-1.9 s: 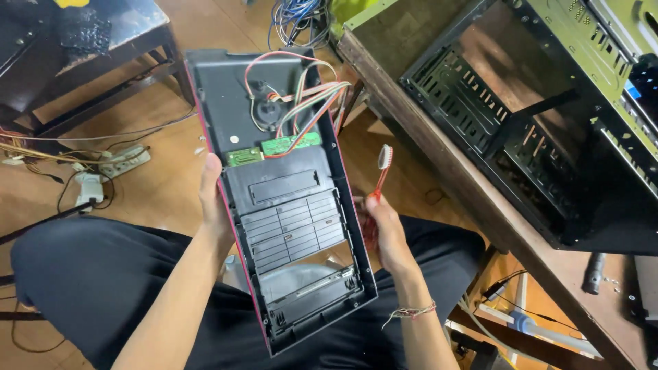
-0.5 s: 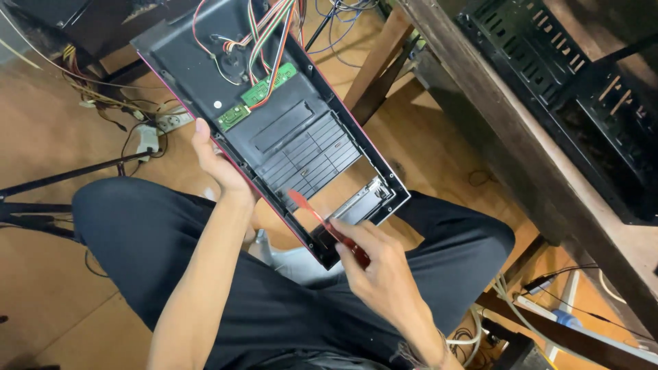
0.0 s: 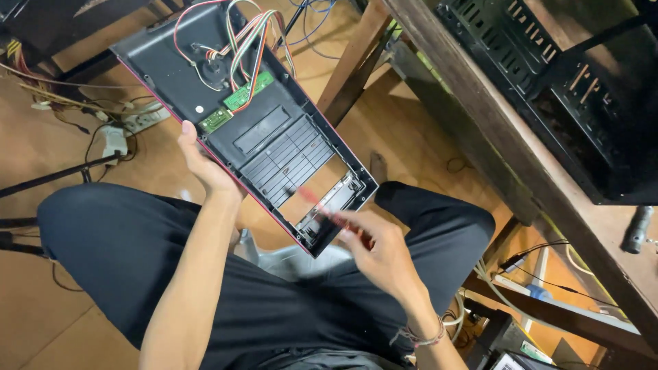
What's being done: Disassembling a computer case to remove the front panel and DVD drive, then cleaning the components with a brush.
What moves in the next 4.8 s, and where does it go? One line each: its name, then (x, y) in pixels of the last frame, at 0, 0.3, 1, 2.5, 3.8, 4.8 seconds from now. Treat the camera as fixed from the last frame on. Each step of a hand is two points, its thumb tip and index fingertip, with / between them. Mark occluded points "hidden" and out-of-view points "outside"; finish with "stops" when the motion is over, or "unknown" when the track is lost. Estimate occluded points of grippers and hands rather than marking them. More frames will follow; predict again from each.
black computer front panel with red trim: (252, 134) (250, 129) (252, 122) (200, 129) (201, 127) (212, 123)
red toothbrush: (331, 216) (322, 205) (311, 201) (306, 171) (310, 155) (317, 154)
left hand: (185, 128)/(203, 111) (186, 127)/(204, 112) (189, 121)/(209, 107) (155, 127)/(165, 107) (151, 130)/(172, 118) (172, 111)/(160, 104)
right hand: (345, 235)/(335, 214) (333, 220)/(322, 205) (324, 218)/(314, 199) (314, 192)/(306, 172) (313, 169)/(310, 153) (322, 172)/(319, 157)

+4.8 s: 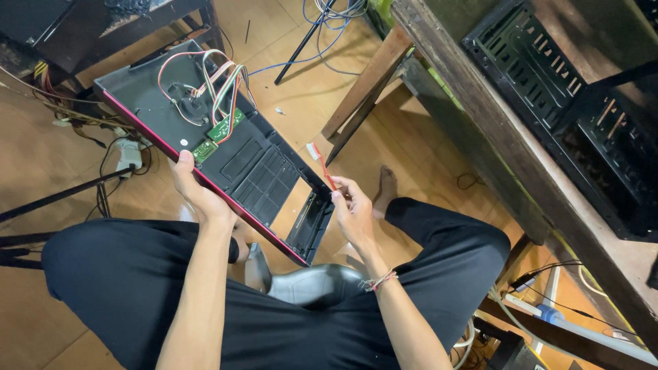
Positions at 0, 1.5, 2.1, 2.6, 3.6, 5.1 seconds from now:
black computer front panel with red trim: (228, 154) (258, 105) (252, 66) (199, 73) (187, 88) (171, 102)
red toothbrush: (328, 175) (402, 95) (402, 24) (412, 1) stops
small crumpled white tissue: (279, 110) (279, 110) (279, 110) (279, 110) (270, 109) (242, 83)
left hand: (192, 146)/(175, 137) (202, 112)/(182, 86) (184, 69)/(195, 53) (171, 66)/(160, 45) (162, 103)/(160, 92) (135, 94)/(136, 96)
right hand: (335, 194)/(332, 179) (396, 138)/(390, 105) (366, 70)/(391, 27) (289, 81)/(293, 70) (252, 115)/(250, 100) (246, 93)/(250, 86)

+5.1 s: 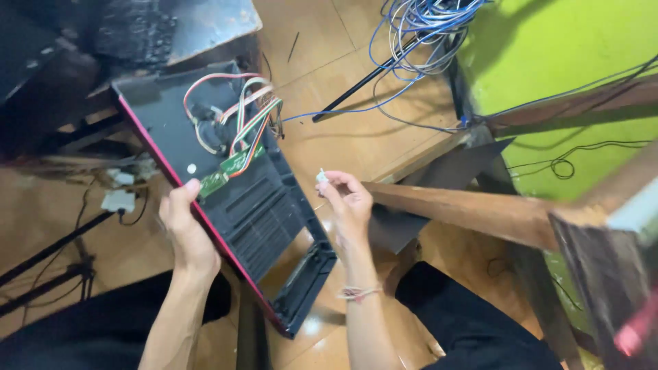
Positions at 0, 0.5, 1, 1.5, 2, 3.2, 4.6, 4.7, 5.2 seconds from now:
black computer front panel with red trim: (234, 195) (297, 255) (315, 275) (299, 253) (301, 248) (307, 261) (323, 258) (320, 253) (324, 258)
small crumpled white tissue: (322, 179) (369, 267) (363, 283) (377, 264) (375, 276) (406, 297) (382, 299) (380, 298) (418, 293)
left hand: (195, 188)/(193, 177) (236, 244)/(252, 200) (269, 275)/(277, 218) (262, 249)/(249, 213) (262, 248)/(224, 200) (210, 288)/(234, 237) (236, 285)/(259, 231) (233, 274)/(255, 234) (244, 284)/(262, 232)
right hand: (320, 185)/(326, 174) (368, 273)/(371, 267) (365, 291)/(366, 281) (381, 275)/(384, 270) (382, 283)/(388, 285) (413, 307)/(419, 304) (373, 307)/(383, 301) (374, 305)/(382, 298) (427, 300)/(421, 295)

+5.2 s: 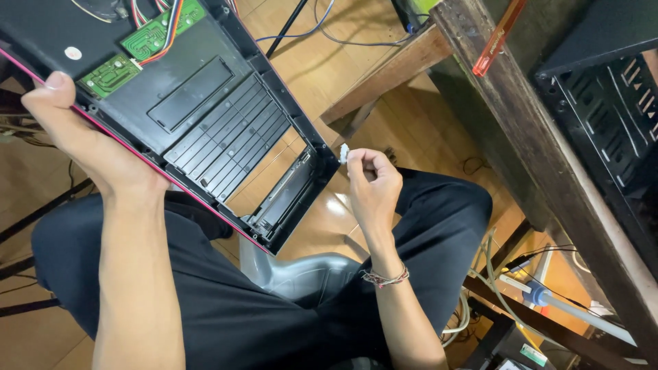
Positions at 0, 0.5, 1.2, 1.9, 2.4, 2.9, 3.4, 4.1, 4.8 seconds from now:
black computer front panel with red trim: (180, 90) (186, 87) (157, 78) (106, 72) (38, 161) (75, 159) (125, 129) (167, 126) (165, 126)
small crumpled white tissue: (343, 153) (321, 149) (291, 143) (324, 141) (277, 185) (272, 196) (310, 184) (368, 173) (373, 171)
left hand: (57, 95)/(92, 67) (62, 94)/(93, 64) (64, 98)/(39, 37) outside outside outside outside/(17, 117) (21, 153)/(57, 110) (10, 154)/(47, 119)
right hand: (353, 157)/(349, 157) (301, 178)/(301, 170) (301, 143)/(293, 145) (334, 144)/(331, 136) (283, 179)/(277, 175) (282, 197)/(273, 192) (319, 191)/(314, 176) (375, 186)/(377, 174) (388, 176)/(374, 167)

